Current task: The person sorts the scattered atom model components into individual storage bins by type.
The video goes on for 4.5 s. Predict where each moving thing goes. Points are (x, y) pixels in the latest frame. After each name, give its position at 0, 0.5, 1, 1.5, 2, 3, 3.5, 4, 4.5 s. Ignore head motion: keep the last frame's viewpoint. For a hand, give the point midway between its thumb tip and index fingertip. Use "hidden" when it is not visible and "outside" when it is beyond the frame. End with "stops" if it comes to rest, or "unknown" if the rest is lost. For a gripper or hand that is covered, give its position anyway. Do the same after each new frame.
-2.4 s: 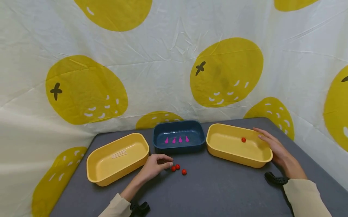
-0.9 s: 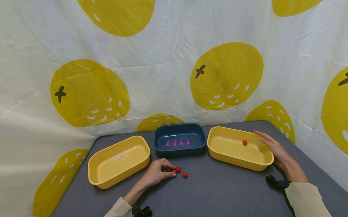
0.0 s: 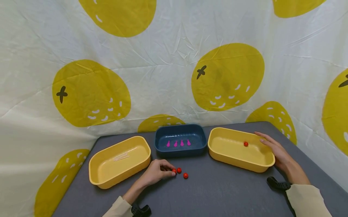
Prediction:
small red atom ball: (174, 171) (175, 167) (179, 160) (192, 149) (209, 140) (234, 135) (238, 142) stops
left hand: (179, 173) (179, 169) (184, 162) (197, 151) (214, 141) (240, 138) (243, 144) stops

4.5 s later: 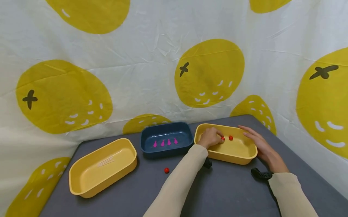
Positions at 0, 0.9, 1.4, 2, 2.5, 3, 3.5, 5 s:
left hand: (227, 140) (232, 137) (218, 130) (192, 138) (174, 155) (169, 163) (169, 166) (170, 170)

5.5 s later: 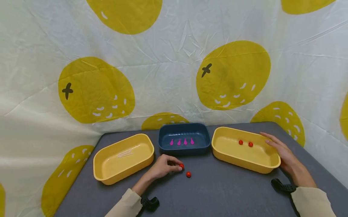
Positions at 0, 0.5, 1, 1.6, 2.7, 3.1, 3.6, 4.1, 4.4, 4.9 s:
small red atom ball: (182, 166) (183, 162) (189, 155) (212, 140) (236, 138) (236, 141) (236, 142) (239, 145) (241, 146) (236, 143)
left hand: (186, 168) (187, 165) (194, 156) (217, 142) (241, 139) (241, 142) (241, 145) (243, 146) (245, 146) (245, 143)

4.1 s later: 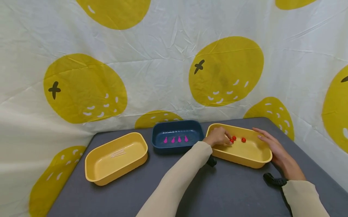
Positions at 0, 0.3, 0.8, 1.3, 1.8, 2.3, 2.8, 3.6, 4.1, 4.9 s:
small red atom ball: (232, 141) (234, 142) (229, 139) (223, 136) stops
small red atom ball: (182, 172) (182, 172) (182, 172) (182, 172) (182, 172) (182, 172) (182, 172) (183, 172) (183, 168) (191, 153)
left hand: (236, 142) (238, 142) (237, 139) (218, 139) (196, 155) (186, 164) (185, 169) (187, 173) (187, 169) (195, 155)

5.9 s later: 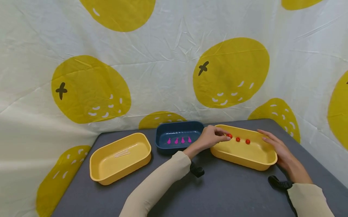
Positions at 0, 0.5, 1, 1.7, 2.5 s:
small red atom ball: (230, 136) (240, 140) (239, 145) (239, 144) (234, 140)
left hand: (235, 138) (244, 142) (243, 146) (244, 141) unknown

